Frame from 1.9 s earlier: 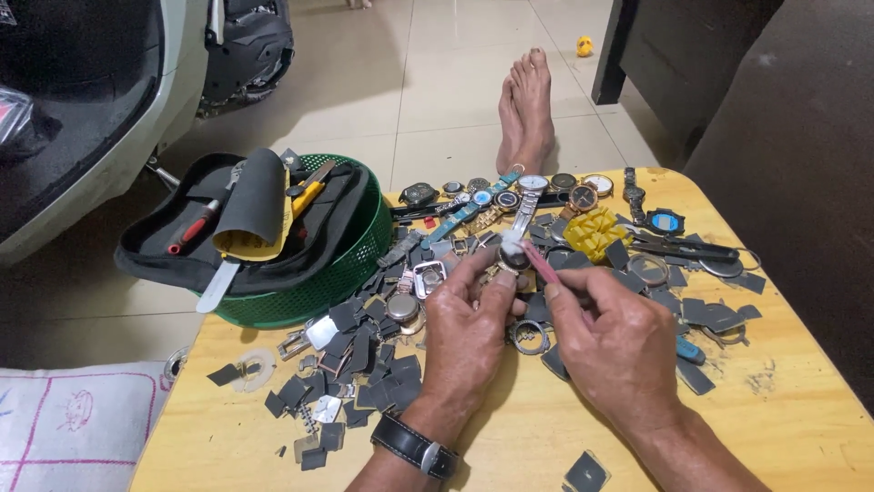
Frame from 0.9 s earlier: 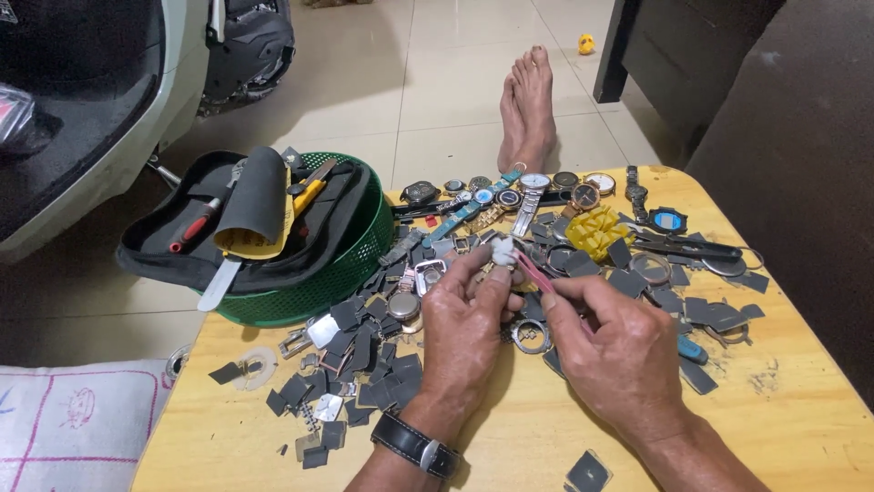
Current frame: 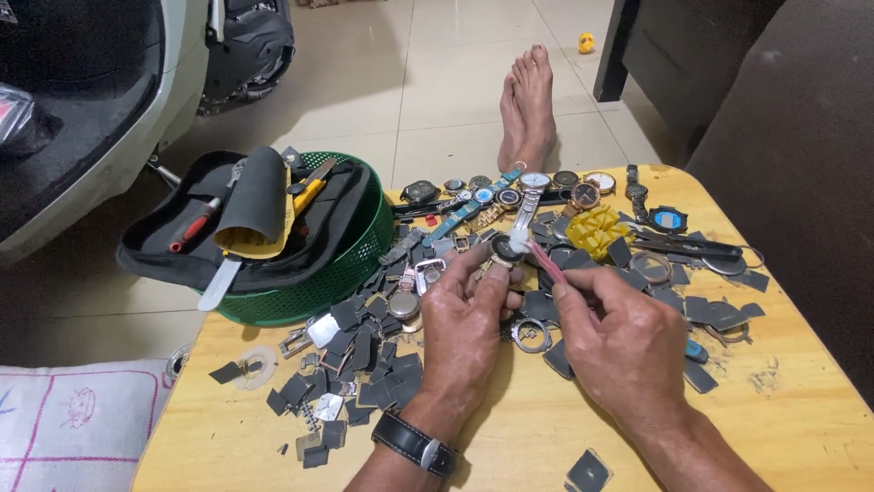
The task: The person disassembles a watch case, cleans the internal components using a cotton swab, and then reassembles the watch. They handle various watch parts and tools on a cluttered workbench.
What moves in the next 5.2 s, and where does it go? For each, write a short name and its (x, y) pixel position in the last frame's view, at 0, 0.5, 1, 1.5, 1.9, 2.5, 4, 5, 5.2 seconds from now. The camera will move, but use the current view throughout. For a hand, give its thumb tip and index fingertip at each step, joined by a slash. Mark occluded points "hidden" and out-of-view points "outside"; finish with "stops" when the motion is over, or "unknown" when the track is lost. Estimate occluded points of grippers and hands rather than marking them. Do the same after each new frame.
pink tweezers: (553, 271) (543, 276) (550, 272) (544, 277) (543, 280) (548, 273) (544, 280) stops
white cotton wad: (519, 241) (506, 245) (514, 244) (505, 244) (502, 250) (511, 242) (505, 247) (503, 258) (510, 253)
left hand: (503, 276)/(487, 244) (508, 279)/(496, 245) (500, 275)/(487, 242) (506, 278)/(494, 245) (504, 277)/(488, 246) (508, 279)/(499, 246) (513, 280)/(506, 249) (515, 283)/(492, 251) (512, 279)/(493, 243)

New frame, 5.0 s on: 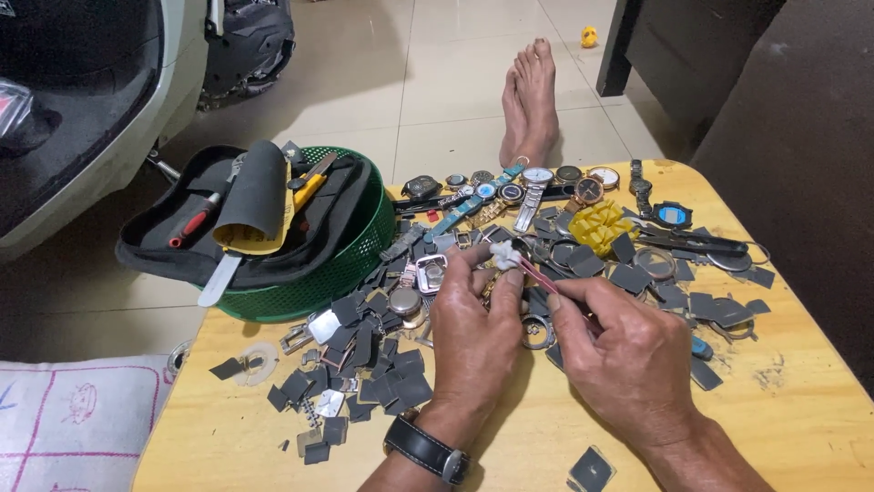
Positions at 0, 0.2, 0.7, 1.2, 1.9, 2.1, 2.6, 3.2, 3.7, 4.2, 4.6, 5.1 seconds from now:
gold wristwatch with dark dial: (511, 254) (508, 254) (504, 247) (508, 253) (498, 247) (503, 247) (511, 246) (488, 236) (504, 248) (513, 252) (509, 251) (516, 256)
white cotton wad: (504, 256) (511, 250) (524, 242) (509, 242) (498, 255) (502, 258) (503, 247) (507, 243) stops
left hand: (516, 281)/(492, 248) (513, 276)/(494, 240) (503, 275)/(485, 240) (503, 275)/(495, 241) (485, 251)/(491, 244) (491, 255)/(497, 245) (505, 273)/(490, 242) (477, 254)/(477, 235) (494, 266)/(498, 243) (499, 268)/(509, 250) (495, 267)/(499, 243) (501, 274)/(508, 250)

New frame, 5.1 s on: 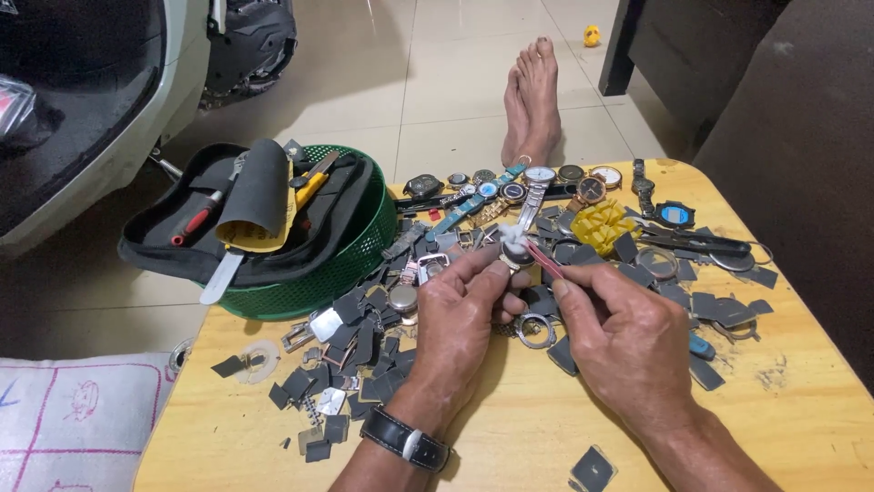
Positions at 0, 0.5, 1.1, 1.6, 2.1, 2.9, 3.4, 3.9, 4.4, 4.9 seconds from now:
gold wristwatch with dark dial: (516, 254) (512, 250) (499, 246) (508, 248) (507, 249) (510, 245) (503, 246) (514, 251) (507, 248) (512, 242)
pink tweezers: (550, 267) (550, 266) (541, 279) (543, 281) (549, 269) (543, 274) (541, 281) (550, 271) stops
white cotton wad: (512, 236) (514, 237) (500, 250) (506, 256) (511, 245) (506, 246) (505, 249) (515, 242) stops
left hand: (502, 272)/(509, 248) (497, 267)/(500, 244) (485, 241)/(490, 244) (496, 246)/(499, 247) (509, 275)/(509, 250) (500, 259)/(505, 243) (487, 249)/(495, 245) (501, 265)/(508, 248) (495, 263)/(500, 241) (503, 268)/(506, 242)
right hand: (564, 290)/(558, 274) (565, 293)/(561, 277) (560, 306)/(556, 278) (563, 304)/(552, 283) (564, 293)/(556, 276) (556, 300)/(548, 277) (556, 312)/(551, 284) (566, 300)/(557, 283) stops

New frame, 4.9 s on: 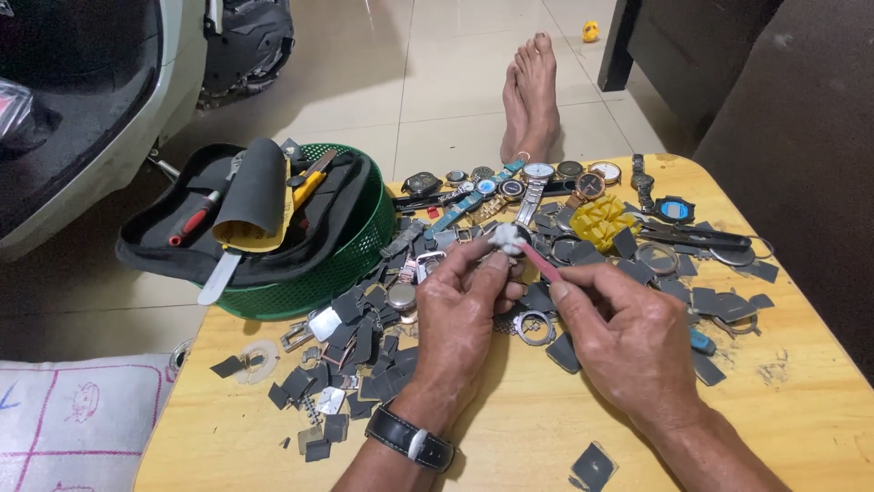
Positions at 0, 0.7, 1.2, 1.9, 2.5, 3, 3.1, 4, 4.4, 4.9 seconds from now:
gold wristwatch with dark dial: (512, 239) (506, 238) (498, 239) (499, 241) (511, 244) (498, 237) (502, 237) (492, 222) (424, 194) (432, 184)
pink tweezers: (546, 268) (540, 274) (540, 275) (555, 265) (548, 268) (553, 267) (550, 266) (557, 262) stops
white cotton wad: (508, 239) (505, 244) (496, 244) (516, 241) (509, 244) (514, 240) (511, 239) (516, 235) (523, 231) (525, 233)
left hand: (503, 265)/(506, 239) (486, 239)/(498, 242) (481, 240)/(490, 238) (490, 258)/(497, 244) (503, 266)/(502, 242) (490, 256)/(491, 231) (491, 256)/(493, 231) (475, 243)/(485, 224) (424, 209)/(406, 195) (417, 197)/(439, 189)
right hand: (561, 296)/(556, 279) (555, 302)/(548, 285) (560, 307)/(557, 274) (570, 292)/(563, 273) (565, 296)/(557, 274) (569, 295)/(563, 277) (567, 294)/(560, 276) (570, 290)/(568, 274) (576, 287)/(576, 266) (575, 288)/(575, 268)

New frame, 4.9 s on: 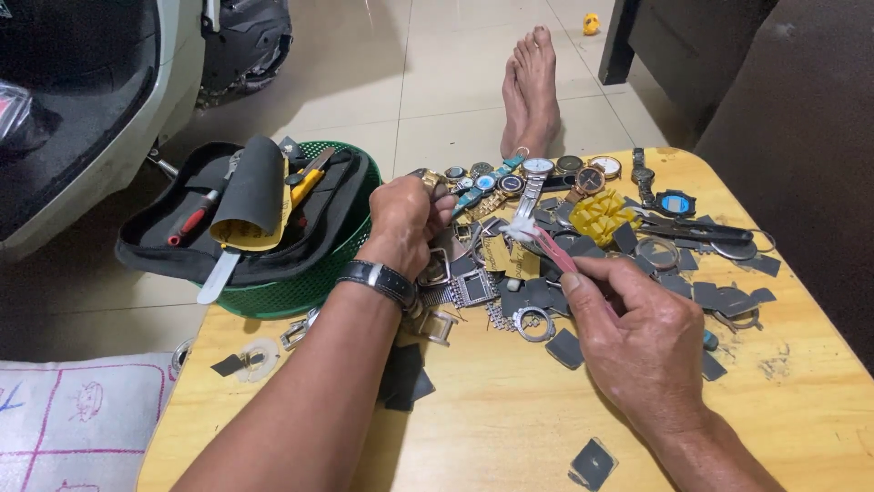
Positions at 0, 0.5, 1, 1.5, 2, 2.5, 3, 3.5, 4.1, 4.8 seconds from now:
gold wristwatch with dark dial: (429, 180) (425, 188) (420, 198) stops
pink tweezers: (559, 254) (558, 256) (550, 255) (396, 223) (528, 241) (644, 257) (646, 280) stops
white cotton wad: (522, 228) (520, 229) (511, 228) (366, 207) (358, 218) hidden hidden hidden hidden hidden
round silver watch case ring: (533, 323) (533, 323) (533, 323) (533, 323) (533, 323) (535, 319) (542, 330) (539, 317) (534, 295) (525, 293)
dark sandpaper square: (565, 347) (565, 347) (565, 347) (565, 347) (565, 347) (565, 347) (577, 346) (579, 305) (550, 308) (537, 311)
left hand: (414, 194)/(437, 185) (431, 177)/(432, 187) (446, 187)/(376, 205) (372, 210)/(358, 193) (391, 217)/(342, 201) (542, 317)/(523, 309) (539, 310)/(513, 327) (532, 308)/(515, 319) (527, 310)/(543, 292) (514, 304)/(518, 277)
right hand: (573, 283)/(572, 264) (570, 284)/(572, 263) (561, 281)/(562, 261) (406, 234)/(401, 230) (533, 233)/(524, 220) (646, 273)/(657, 253) (568, 367)/(584, 347) (592, 320)/(579, 309) (562, 309)/(556, 280) (550, 300)/(557, 262)

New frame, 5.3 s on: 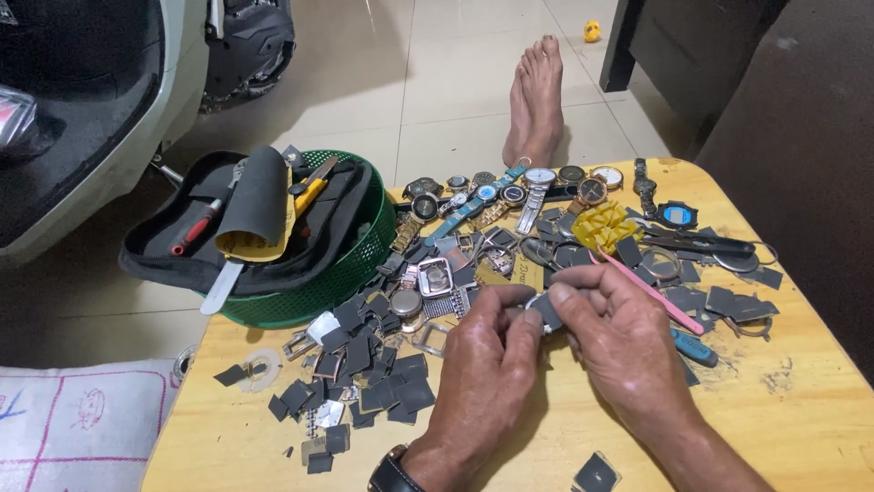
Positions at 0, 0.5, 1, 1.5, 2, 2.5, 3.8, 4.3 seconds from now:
round silver watch case ring: (537, 305) (537, 314) (525, 301) (508, 296) (516, 300) (524, 306) (520, 306) hidden
dark sandpaper square: (548, 313) (549, 319) (544, 305) (565, 295) (577, 319) (577, 319) hidden hidden
small watchmaker hammer: hidden hidden hidden hidden hidden (609, 305) (559, 286) (659, 240)
blue-handled brush: (688, 344) (688, 344) (688, 344) (688, 344) (744, 340) hidden (725, 322) (727, 321)
left hand: (533, 317)/(539, 302) (530, 323)/(549, 310) (524, 316)/(530, 295) (506, 304)/(506, 280) (510, 304)/(487, 263) (528, 311)/(528, 285) (521, 306)/(535, 282) (562, 343)/(564, 313)
right hand: (559, 303)/(553, 287) (555, 296)/(554, 279) (565, 301)/(562, 285) (575, 289)/(581, 283) (607, 288)/(617, 290) (641, 261)/(655, 262) (588, 305)/(589, 313) (689, 264)/(698, 268)

